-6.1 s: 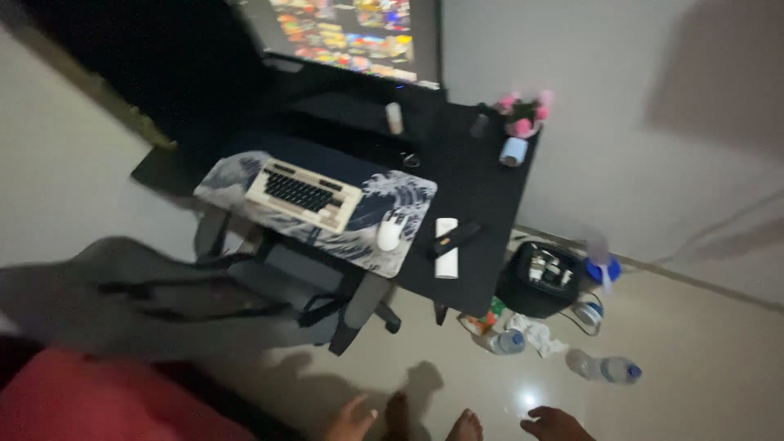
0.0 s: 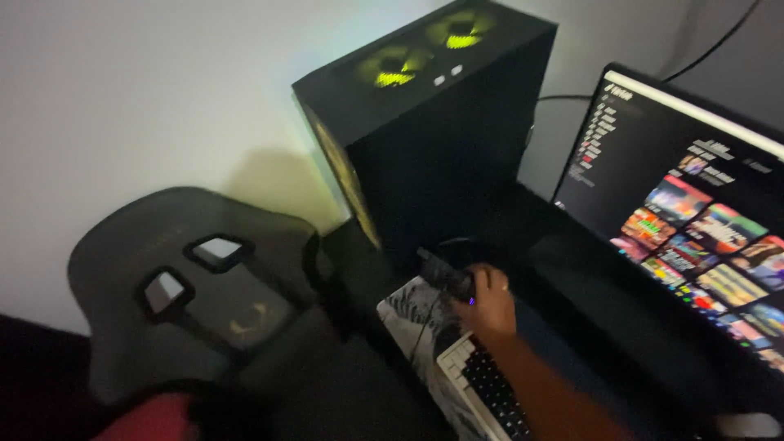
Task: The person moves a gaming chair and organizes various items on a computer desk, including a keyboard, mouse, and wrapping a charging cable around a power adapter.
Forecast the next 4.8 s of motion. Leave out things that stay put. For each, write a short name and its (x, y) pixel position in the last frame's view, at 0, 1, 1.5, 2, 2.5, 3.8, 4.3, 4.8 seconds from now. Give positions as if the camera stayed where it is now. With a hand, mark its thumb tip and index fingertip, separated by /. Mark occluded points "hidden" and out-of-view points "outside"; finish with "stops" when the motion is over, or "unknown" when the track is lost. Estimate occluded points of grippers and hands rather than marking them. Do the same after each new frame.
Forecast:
black RGB headset: (448, 269) (464, 274) stops
cream and black keyboard: (488, 394) (488, 394) (488, 394) (488, 394) (515, 412) (515, 392) (519, 391) (526, 391)
right hand: (458, 306)/(470, 268) outside outside outside outside outside outside outside

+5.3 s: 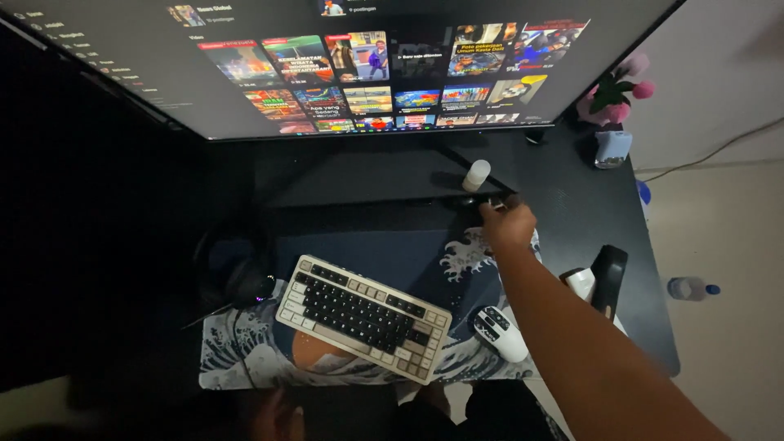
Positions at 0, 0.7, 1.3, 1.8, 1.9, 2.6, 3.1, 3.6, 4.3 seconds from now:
long black case: (608, 282) (608, 282) (608, 282) (608, 282) (608, 282) (608, 282) (606, 288) (603, 285) (621, 304)
white rectangular remote: (583, 288) (583, 288) (583, 288) (583, 288) (583, 288) (583, 288) (583, 288) (583, 288) (602, 310)
silver nail clipper: (495, 206) (493, 268) (519, 272) stops
black oval earbud case: hidden (464, 199) (464, 199) (459, 219) (455, 244) (441, 269) stops
left hand: (301, 402)/(279, 385) (288, 397)/(273, 383) (456, 272)/(461, 247) (459, 247)/(474, 222) (460, 270)/(467, 244) (426, 231)/(422, 221) (432, 310)/(433, 297) (551, 370)/(561, 357) (658, 369)/(655, 330)
right hand: (485, 206)/(501, 200) (508, 280)/(503, 278) (536, 316)/(536, 304) (535, 361)/(536, 339) (532, 350)/(533, 330) (526, 364)/(524, 348) (577, 333)/(585, 320) (601, 313)/(632, 290) (655, 343)/(657, 309)

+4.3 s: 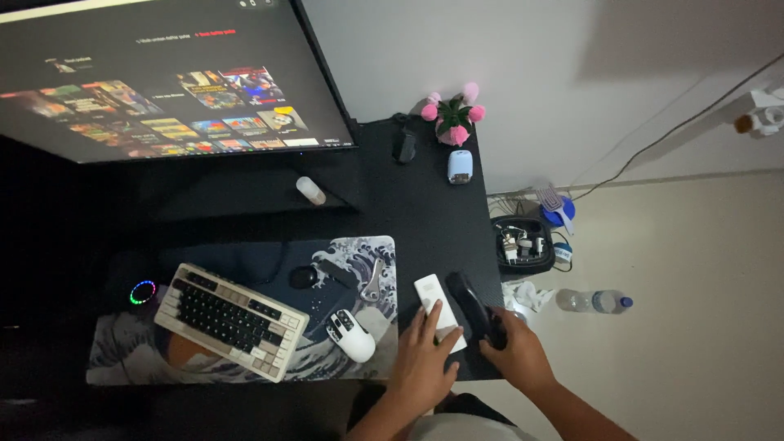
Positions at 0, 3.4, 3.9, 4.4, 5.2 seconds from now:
white rectangular remote: (440, 314) (420, 312) stops
right hand: (479, 344)/(490, 313) (543, 419)/(561, 405) (574, 426)/(580, 419) (575, 284)/(574, 290) (556, 216)/(545, 216)

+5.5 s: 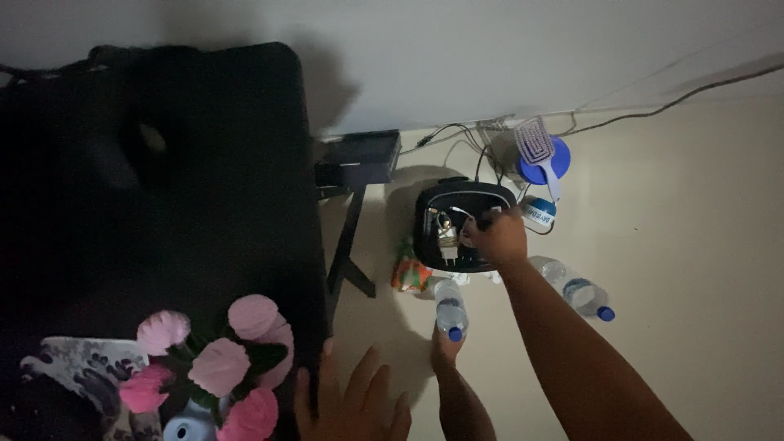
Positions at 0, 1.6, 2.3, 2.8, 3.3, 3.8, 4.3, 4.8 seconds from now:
white power adapter with cable: (447, 239) (444, 234) (482, 352) outside outside outside outside outside
coiled white cable bundle: (472, 230) (471, 230) (465, 388) outside (173, 424) outside outside outside
right hand: (470, 223)/(481, 219) (435, 252)/(452, 231) (447, 373)/(449, 368) outside outside outside outside outside

